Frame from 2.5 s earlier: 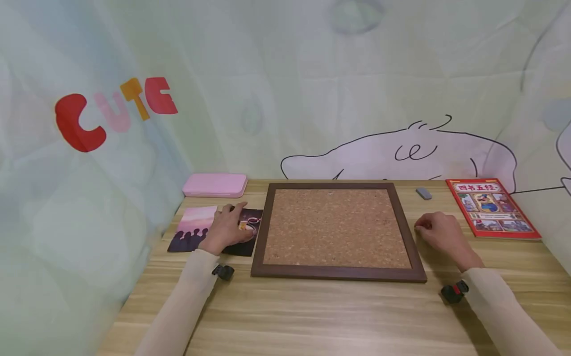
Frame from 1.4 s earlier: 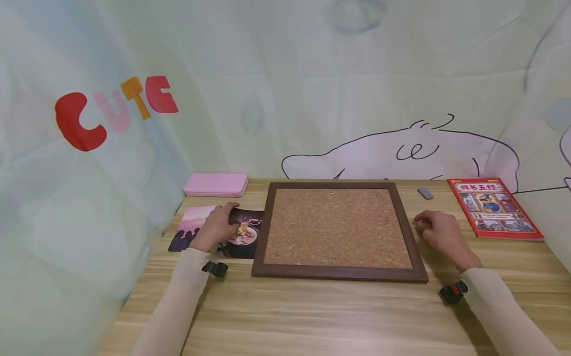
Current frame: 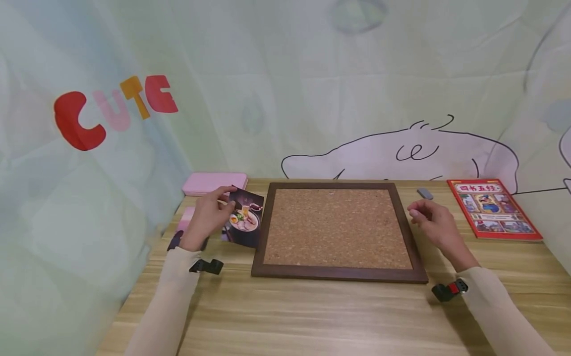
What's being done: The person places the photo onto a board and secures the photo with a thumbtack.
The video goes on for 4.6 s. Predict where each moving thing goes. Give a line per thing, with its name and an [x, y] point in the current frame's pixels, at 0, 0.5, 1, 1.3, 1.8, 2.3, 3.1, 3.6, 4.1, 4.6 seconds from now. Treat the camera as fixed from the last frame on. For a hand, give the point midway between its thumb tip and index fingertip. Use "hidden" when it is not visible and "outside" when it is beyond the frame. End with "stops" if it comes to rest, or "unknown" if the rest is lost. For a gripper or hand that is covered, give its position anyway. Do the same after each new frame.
dark ramen bowl photo: [243, 218] [257, 219] [268, 216] [273, 214] [282, 213] [288, 213] [294, 215] stops
pale thumbtack: [410, 209] [404, 208] [394, 203] [387, 202] [375, 202] [363, 203] [355, 202] [349, 201] [337, 199] [329, 199]
left hand: [225, 195] [237, 201] [246, 202] [250, 200] [259, 199] [266, 198] [272, 199] [273, 201] stops
right hand: [396, 209] [390, 206] [380, 202] [375, 202] [363, 203] [351, 201] [342, 202] [337, 200] [326, 198] [318, 196]

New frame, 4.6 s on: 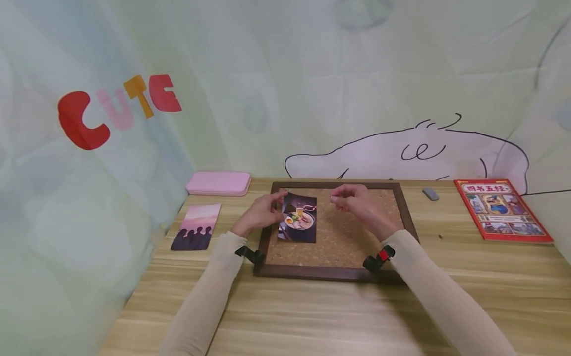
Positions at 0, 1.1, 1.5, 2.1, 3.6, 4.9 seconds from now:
pale thumbtack: [332, 199] [317, 202] [311, 203] [306, 204] [300, 204] [300, 202]
right hand: [321, 196] [306, 199] [301, 202] [294, 203] stops

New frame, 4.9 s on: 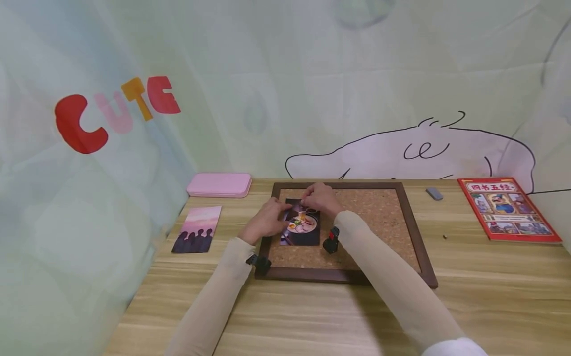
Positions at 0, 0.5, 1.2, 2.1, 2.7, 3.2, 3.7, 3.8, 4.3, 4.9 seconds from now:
left hand: [280, 214] [280, 214] [280, 214] [279, 214] [274, 207] [268, 200] [254, 200] [251, 202] [232, 204] [215, 211]
right hand: [292, 202] [292, 202] [293, 203] [294, 202] [302, 199] [323, 202] [348, 206] [353, 206] [381, 208] [411, 215]

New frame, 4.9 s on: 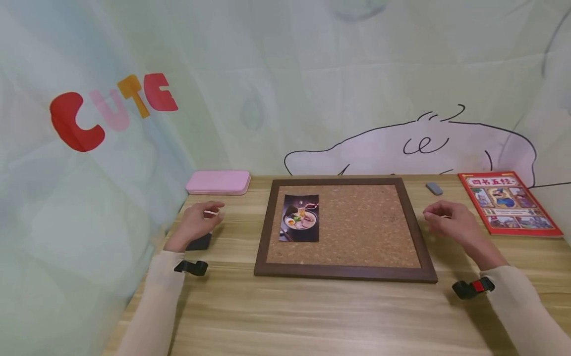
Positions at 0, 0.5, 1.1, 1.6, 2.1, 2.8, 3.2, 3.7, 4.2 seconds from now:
pink sunset silhouette photo: [200, 238] [200, 238] [200, 238] [197, 223] [199, 221] [202, 219] [206, 216] [212, 213] [217, 209]
left hand: [214, 209] [203, 211] [194, 214] [187, 215] [190, 220] [190, 217] [190, 211] [196, 207] [202, 202]
right hand: [411, 211] [429, 219] [432, 229] [432, 230] [432, 229] [432, 228] [432, 227] [433, 224] [431, 221]

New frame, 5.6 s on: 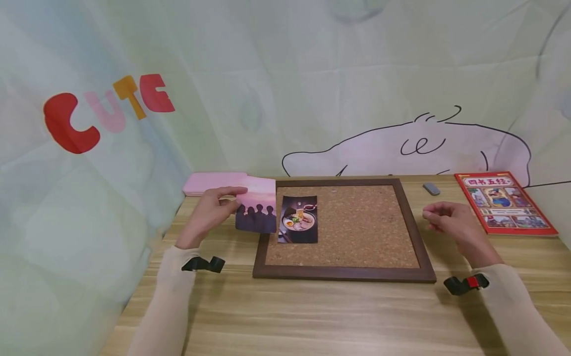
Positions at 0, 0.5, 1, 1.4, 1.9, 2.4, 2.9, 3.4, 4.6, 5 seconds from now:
pink sunset silhouette photo: [256, 205] [269, 204] [277, 204] [285, 204] [300, 206] [310, 206] [322, 207] [333, 210] [355, 216] [362, 219]
dark thumbtack: [423, 213] [416, 212] [410, 210] [409, 210] [408, 209] [406, 208] [404, 208] [403, 208] stops
left hand: [233, 196] [246, 195] [255, 195] [263, 195] [276, 197] [287, 200] [300, 199] [311, 203] [333, 209] [336, 212]
right hand: [410, 210] [404, 209] [397, 208] [395, 209] [393, 207] [393, 205] [390, 206] stops

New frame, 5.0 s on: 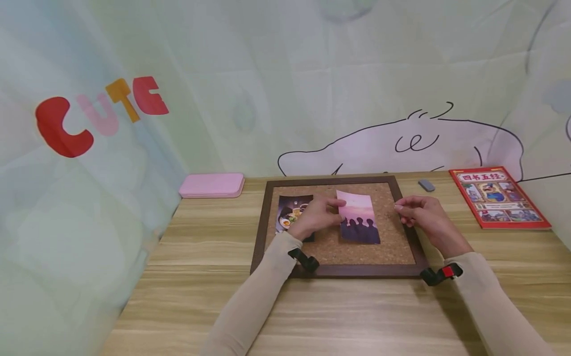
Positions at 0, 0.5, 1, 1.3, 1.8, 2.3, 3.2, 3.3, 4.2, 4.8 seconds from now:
dark thumbtack: [395, 207] [396, 206] [394, 206] [392, 205] [386, 201] [378, 200] [365, 199] stops
right hand: [381, 205] [382, 205] [381, 205] [378, 203] [373, 199] [365, 199] [353, 199] stops

